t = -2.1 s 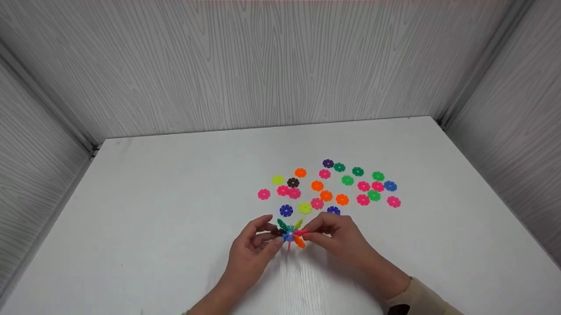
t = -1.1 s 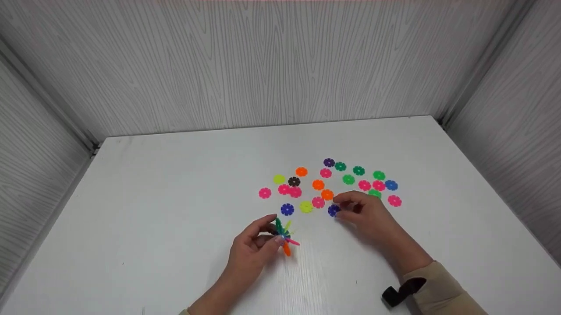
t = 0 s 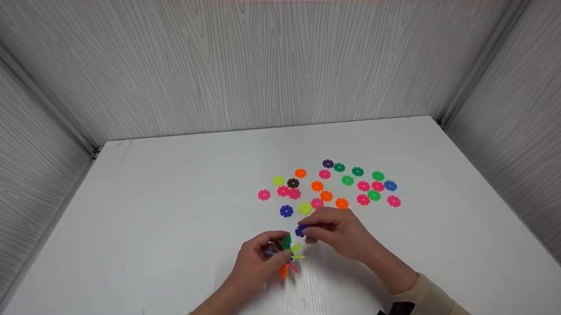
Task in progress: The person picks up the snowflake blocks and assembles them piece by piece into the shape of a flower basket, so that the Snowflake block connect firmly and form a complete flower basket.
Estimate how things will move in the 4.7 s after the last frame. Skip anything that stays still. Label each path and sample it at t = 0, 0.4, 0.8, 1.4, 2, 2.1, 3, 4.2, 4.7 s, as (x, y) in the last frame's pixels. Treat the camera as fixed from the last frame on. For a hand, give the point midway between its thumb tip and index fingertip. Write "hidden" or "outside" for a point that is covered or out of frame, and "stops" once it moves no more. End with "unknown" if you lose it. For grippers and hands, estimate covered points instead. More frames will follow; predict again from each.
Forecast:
multicolored snowflake block assembly: (287, 256) (288, 260) (290, 263) (292, 264) (284, 250) (283, 249) (280, 244) (283, 248) (285, 250)
dark blue snowflake block: (301, 230) (295, 237) (294, 241) (293, 244) (281, 231) (277, 231) (270, 232) (275, 234) (276, 236)
dark blue snowflake block: (286, 211) (286, 211) (286, 211) (286, 211) (286, 211) (286, 211) (302, 221) (292, 228) (290, 231)
right hand: (298, 225) (294, 230) (292, 232) (291, 235) (298, 213) (295, 210) (292, 218) (290, 222) (288, 225)

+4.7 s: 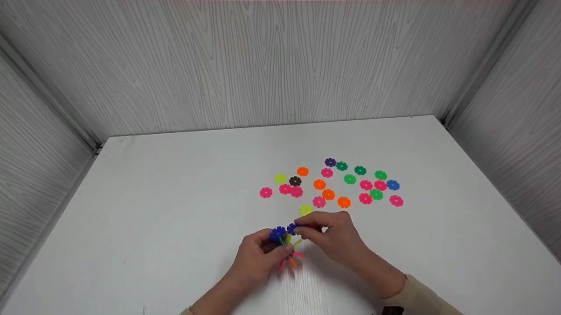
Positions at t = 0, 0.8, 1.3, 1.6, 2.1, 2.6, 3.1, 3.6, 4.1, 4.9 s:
multicolored snowflake block assembly: (287, 248) (284, 248) (282, 243) (276, 238) (275, 238) (275, 238) (277, 240) stops
dark blue snowflake block: (278, 234) (276, 234) (273, 230) (263, 229) (261, 231) (261, 233) (264, 235) (266, 237) (265, 236) (263, 243)
dark blue snowflake block: (292, 228) (288, 232) (288, 227) (277, 223) (274, 222) (275, 224) (277, 227) (280, 230) (279, 229) (273, 231)
orange snowflake block: (344, 202) (344, 202) (344, 202) (344, 202) (344, 201) (342, 205) (302, 221) (295, 226) stops
left hand: (289, 237) (286, 236) (284, 231) (279, 227) (278, 224) (280, 224) (282, 228) stops
right hand: (290, 223) (287, 226) (299, 208) (333, 189) (339, 198) (335, 201) (297, 218) (290, 222) (288, 222) (303, 202)

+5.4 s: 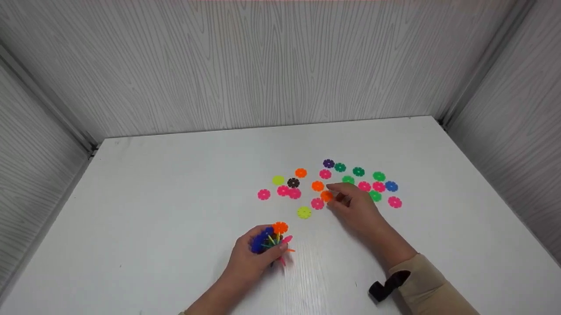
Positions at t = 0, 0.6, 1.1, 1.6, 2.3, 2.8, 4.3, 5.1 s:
multicolored snowflake block assembly: (273, 242) (271, 241) (271, 241) (270, 241) (287, 241) (282, 249) (275, 244) (275, 246)
dark blue snowflake block: (257, 246) (255, 246) (255, 247) (253, 247) (262, 257) (269, 265) stops
dark blue snowflake block: (266, 234) (263, 233) (262, 234) (260, 236) (273, 238) (266, 251) (259, 248) (259, 248)
orange snowflake block: (280, 227) (277, 226) (274, 226) (272, 227) (280, 227) (274, 236) (262, 235) (260, 236)
orange snowflake block: (327, 196) (331, 203) (296, 223) (288, 230) (295, 225) (290, 232) (276, 226) (274, 227)
pink snowflake block: (317, 204) (317, 204) (317, 204) (317, 204) (317, 204) (317, 204) (315, 207) (290, 227)
right hand: (323, 191) (320, 201) (291, 216) (285, 224) (289, 217) (288, 219) (308, 202) (287, 220)

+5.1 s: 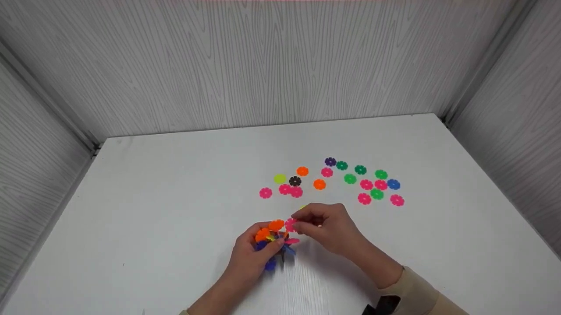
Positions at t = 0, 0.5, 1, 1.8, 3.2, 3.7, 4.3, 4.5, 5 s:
dark blue snowflake block: (269, 264) (269, 266) (280, 272) (284, 266) (283, 268) (296, 263) stops
dark blue snowflake block: (261, 247) (260, 248) (265, 255) (272, 265) (270, 268) (282, 266) stops
orange snowflake block: (262, 234) (263, 236) (264, 246) (260, 245) hidden (271, 263) stops
orange snowflake block: (276, 226) (277, 227) (274, 233) (262, 236) (260, 240) (262, 243) stops
pink snowflake block: (292, 225) (289, 228) (289, 229) (274, 226) (271, 229) (274, 233) (271, 237) stops
yellow snowflake block: (305, 209) (305, 209) (306, 211) (308, 214) (287, 228) stops
right hand: (288, 218) (284, 222) (290, 212) (302, 210) (284, 223) (284, 219) (303, 193) (313, 180) (312, 184)

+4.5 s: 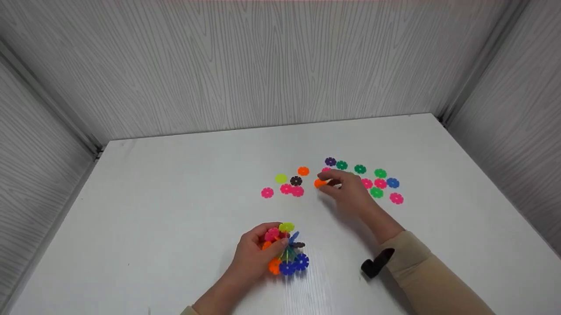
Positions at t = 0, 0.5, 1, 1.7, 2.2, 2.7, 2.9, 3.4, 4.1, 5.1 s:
dark blue snowflake block: (302, 262) (300, 260) (300, 256) (298, 254) (298, 257) (306, 250) (312, 251) (308, 248) (307, 241) (303, 235)
dark blue snowflake block: (288, 268) (287, 266) (287, 264) (285, 262) (285, 264) (296, 260) (304, 264) (302, 261) (303, 256) (304, 251)
orange snowflake block: (275, 267) (275, 266) (275, 264) (273, 263) (272, 265) (283, 266) (293, 271) (291, 270) (295, 265) (297, 263)
orange snowflake block: (267, 246) (266, 245) (264, 245) (262, 244) (262, 245) (275, 258) (280, 266) (276, 264) (279, 263) (281, 265)
pink snowflake block: (273, 234) (272, 234) (269, 233) (266, 233) (266, 234) (270, 237) (269, 240) (266, 247) (266, 246) (271, 260)
yellow snowflake block: (287, 227) (286, 227) (282, 225) (279, 223) (280, 225) (281, 224) (280, 232) (274, 233) (271, 235) (268, 237)
orange snowflake block: (320, 184) (321, 188) (316, 206) (295, 223) (294, 226) (294, 223) (293, 227) (288, 227) (283, 225) (278, 226)
pink snowflake block: (298, 192) (298, 192) (298, 192) (298, 192) (298, 192) (298, 192) (298, 192) (298, 192) (296, 193) (302, 214)
right hand: (314, 180) (313, 184) (308, 203) (291, 218) (289, 221) (289, 217) (290, 219) (299, 200) (292, 188) (299, 207)

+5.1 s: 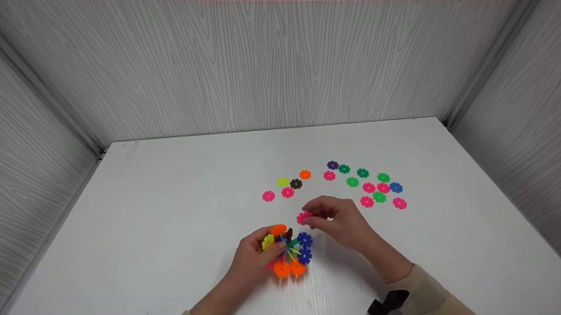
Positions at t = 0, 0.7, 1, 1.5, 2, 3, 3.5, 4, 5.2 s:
multicolored snowflake block assembly: (288, 251) (287, 251) (287, 252) (288, 250) (290, 228) (289, 223) (282, 225) (273, 241) (268, 241)
dark blue snowflake block: (304, 240) (304, 242) (304, 245) (305, 242) (306, 226) (302, 221) (300, 218) hidden hidden
dark blue snowflake block: (304, 255) (304, 256) (302, 260) (304, 256) (299, 239) (293, 221) (290, 212) hidden hidden
orange snowflake block: (297, 268) (296, 268) (295, 271) (296, 268) (287, 246) (286, 225) (277, 215) (280, 225) (276, 224)
orange snowflake block: (281, 270) (281, 269) (279, 271) (281, 268) (276, 228) (274, 221) (264, 222) (265, 227) (260, 225)
pink snowflake block: (271, 264) hidden hidden hidden (270, 230) (267, 216) (261, 226) (254, 237) (249, 236)
yellow snowflake block: (268, 242) (268, 241) (268, 242) (270, 240) (278, 213) (281, 213) hidden hidden hidden
orange snowflake block: (279, 230) (278, 230) (279, 232) (281, 229) (292, 207) (292, 212) hidden hidden hidden
pink snowflake block: (303, 218) (291, 228) (290, 230) (292, 228) (302, 210) hidden hidden hidden hidden
pink snowflake block: (268, 196) (268, 196) (268, 196) (268, 196) (268, 196) (268, 196) (268, 196) (268, 196) (279, 207)
left hand: (282, 229) (281, 229) (281, 231) (281, 227) (274, 220) (269, 215) (272, 219) (270, 220) (266, 217)
right hand: (300, 211) (287, 222) (287, 223) (288, 220) (298, 207) (297, 215) (293, 225) (296, 209) (271, 204)

